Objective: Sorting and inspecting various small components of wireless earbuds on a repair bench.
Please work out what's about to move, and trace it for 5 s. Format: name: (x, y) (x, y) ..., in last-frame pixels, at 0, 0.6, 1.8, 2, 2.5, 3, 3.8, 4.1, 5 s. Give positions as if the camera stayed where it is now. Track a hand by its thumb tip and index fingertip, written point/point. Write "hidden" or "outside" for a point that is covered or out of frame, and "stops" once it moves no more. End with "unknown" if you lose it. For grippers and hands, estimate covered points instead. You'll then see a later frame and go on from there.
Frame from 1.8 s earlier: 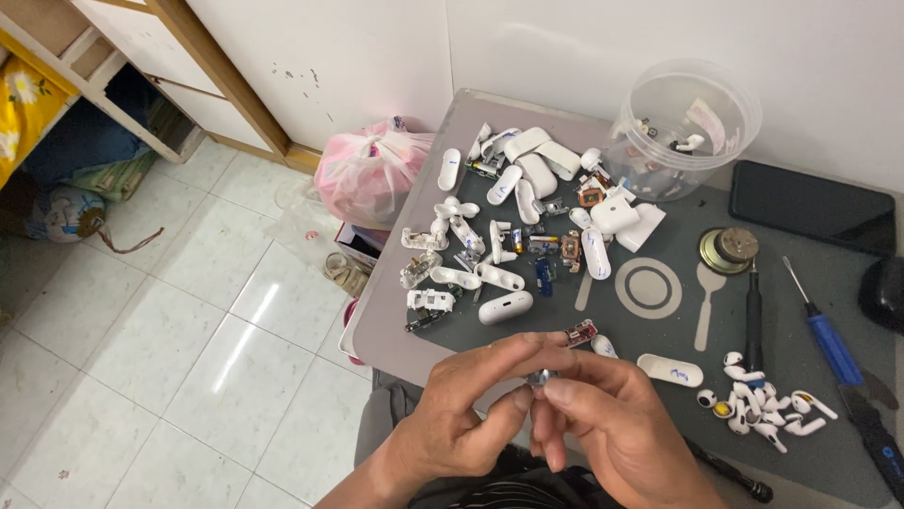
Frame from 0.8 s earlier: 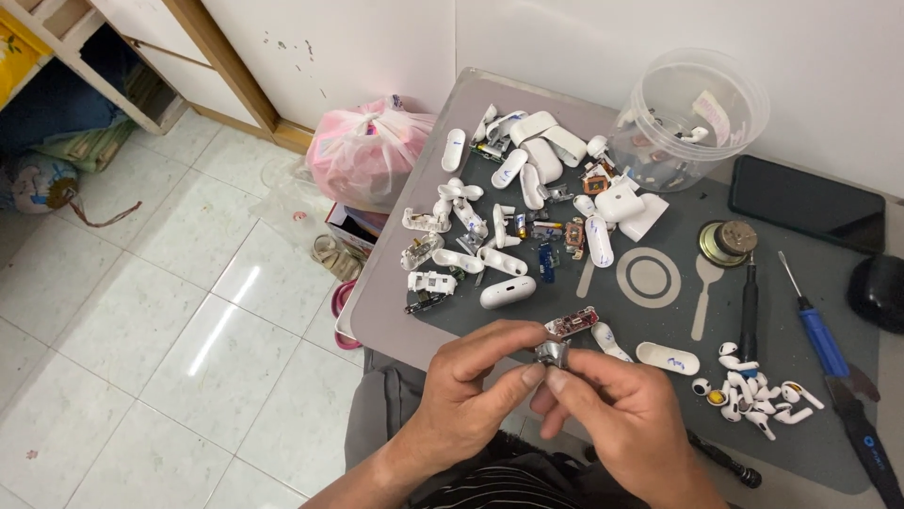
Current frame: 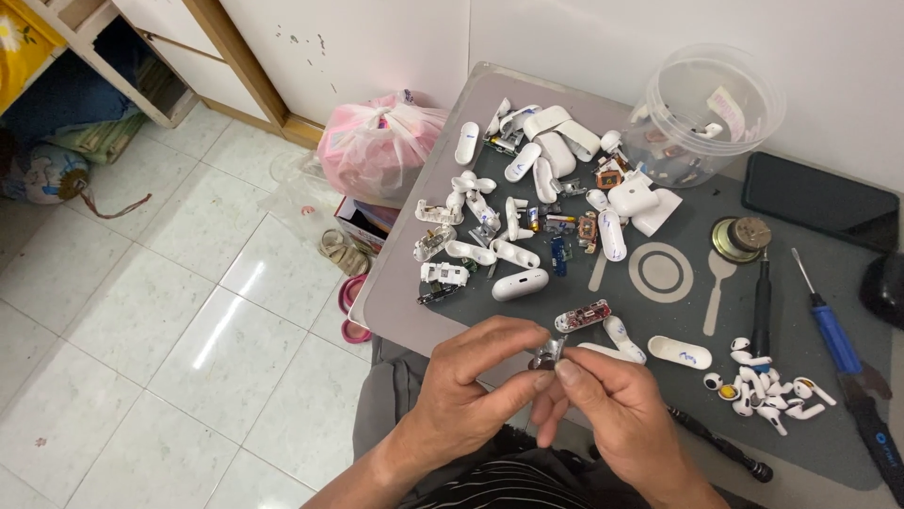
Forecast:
small dark metal hinge: (547, 355) (487, 332) (465, 323) (461, 314) stops
small silver metal hinge: (480, 235) (480, 235) (480, 235) (480, 235) (488, 222) hidden hidden hidden (570, 309)
left hand: (546, 372)/(547, 335) (492, 341)/(497, 326) (478, 327)/(467, 298) (467, 304)/(459, 285) (484, 235)/(481, 213) (490, 229)/(486, 219) (495, 206)/(499, 200) (479, 231)/(476, 223) (555, 306)/(565, 308)
right hand: (559, 366)/(539, 400) (533, 387)/(515, 380) (545, 396)/(525, 386) (546, 398)/(527, 388) (549, 392)/(529, 382) (547, 393)/(527, 385) (548, 392)/(529, 384) (550, 391)/(527, 385) (579, 352)/(572, 322)

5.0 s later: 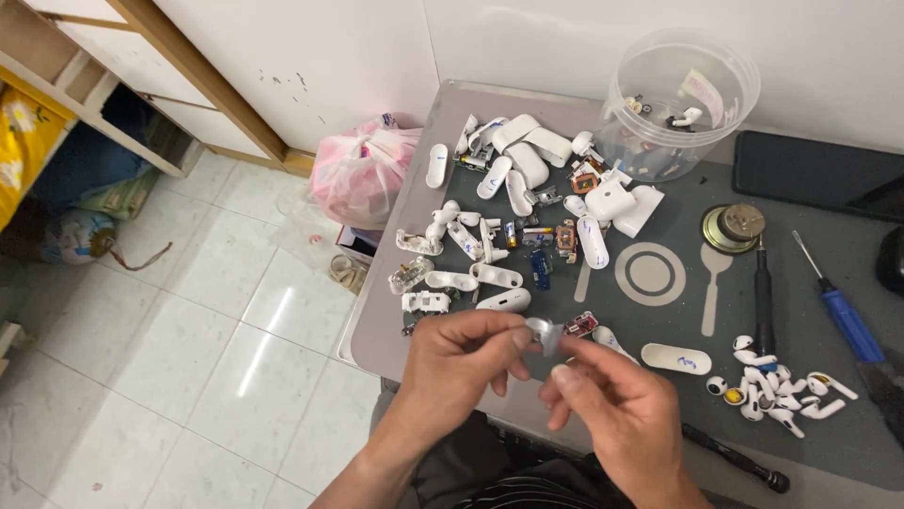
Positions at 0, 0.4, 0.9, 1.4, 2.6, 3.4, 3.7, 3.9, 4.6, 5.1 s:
small silver metal hinge: (542, 335) (549, 355) (563, 367) (559, 367) (566, 418) (551, 369) (543, 357) (543, 357) (548, 354) (551, 361)
white earbud case lid with blue marking: (675, 358) (675, 358) (675, 358) (675, 358) (675, 358) (675, 358) (667, 350) (659, 339) (639, 353) (676, 357)
left hand: (526, 334)/(537, 335) (530, 360)/(543, 364) (546, 373)/(548, 384) (541, 371)/(543, 389) (561, 434)/(572, 398) (545, 366)/(555, 375) (532, 355)/(549, 354) (533, 354)/(544, 357) (535, 355)/(542, 345) (542, 364)/(546, 359)
right hand: (560, 377)/(554, 344) (570, 369)/(555, 374) (587, 366)/(572, 387) (582, 362)/(567, 387) (570, 436)/(574, 461) (700, 381)/(703, 349) (677, 368)/(679, 353) (672, 353)/(666, 342) (613, 371)/(651, 319) (666, 333)/(624, 339)

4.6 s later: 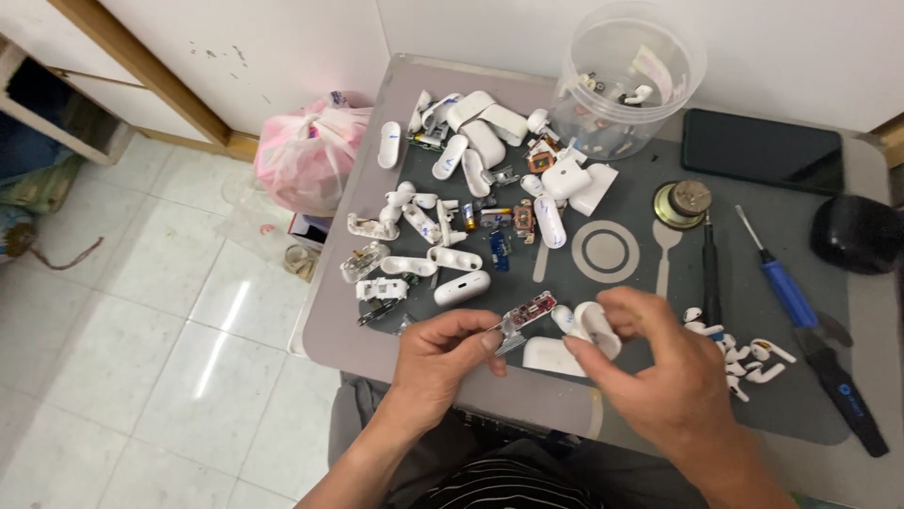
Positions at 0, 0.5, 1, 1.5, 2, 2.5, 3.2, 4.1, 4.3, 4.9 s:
small silver metal hinge: (508, 335) (512, 343) (597, 343) (665, 286) (659, 254) (649, 273) (640, 322) (637, 321) (644, 303) (633, 302)
white earbud case lid with blue marking: (597, 329) (633, 332) (651, 332) (654, 341) (622, 334) (641, 304) (656, 323) (612, 315) (617, 305) (614, 306)
left hand: (496, 338)/(503, 327) (503, 346)/(507, 341) (597, 339)/(609, 335) (680, 296)/(679, 283) (653, 263)/(649, 262) (639, 284)/(634, 282) (620, 309)/(654, 295) (625, 292)/(613, 279) (639, 303)/(628, 296) (630, 315)/(630, 320)
right hand: (572, 348)/(608, 295) (623, 308)/(582, 317) (673, 302)/(623, 372) (681, 294)/(649, 394) (617, 301)/(610, 337) (654, 309)/(621, 279) (684, 322)/(650, 257) (634, 315)/(607, 269) (640, 310)/(621, 266) (621, 326)/(629, 271)

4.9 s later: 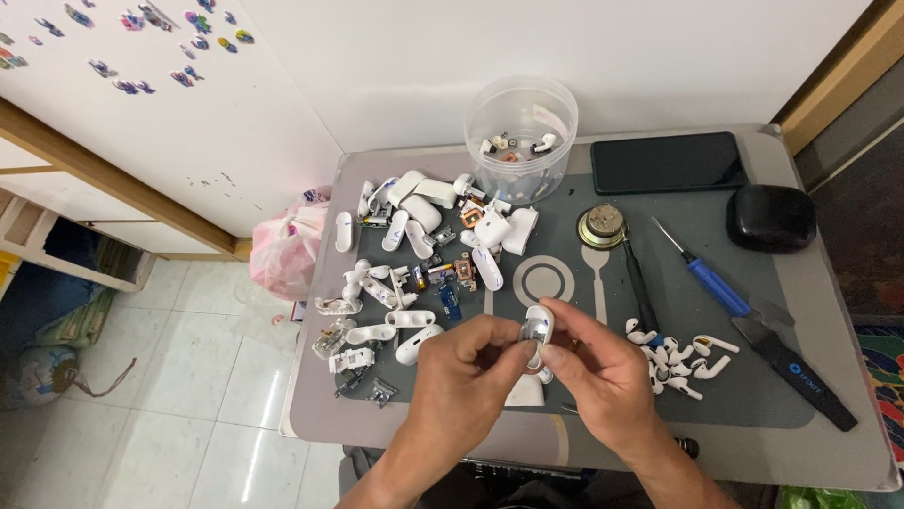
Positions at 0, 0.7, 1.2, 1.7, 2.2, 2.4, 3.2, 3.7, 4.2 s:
left hand: (533, 344)/(533, 349) (527, 352)/(514, 362) (531, 346)/(517, 359) (525, 358)/(513, 370) (527, 355)/(515, 366) (530, 356)/(518, 366) (527, 357)/(513, 379) (519, 358)/(505, 377) (528, 365)/(499, 391)
right hand: (546, 354)/(545, 302) (542, 361)/(539, 309) (545, 363)/(547, 312) (545, 363)/(546, 315) stops

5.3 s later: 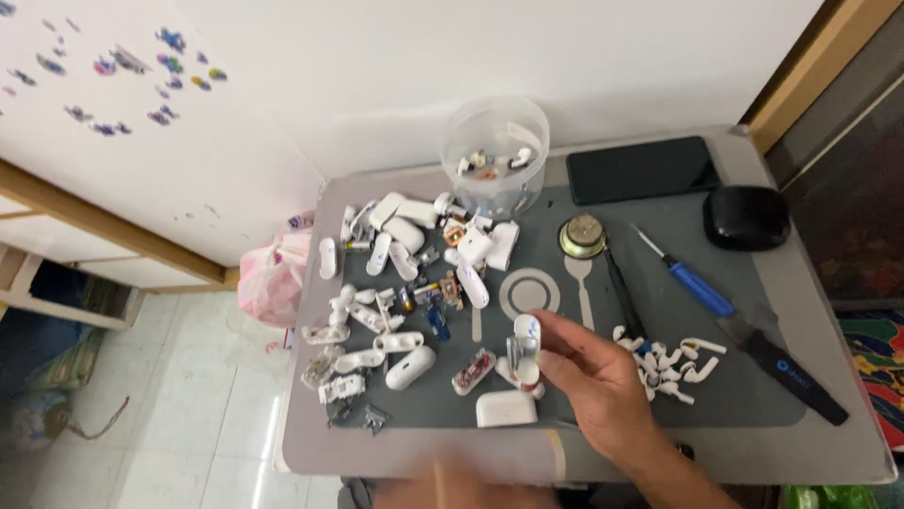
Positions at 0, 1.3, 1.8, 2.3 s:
right hand: (544, 360)/(538, 314) (540, 381)/(538, 332) (535, 382)/(536, 341) (547, 364)/(541, 320)

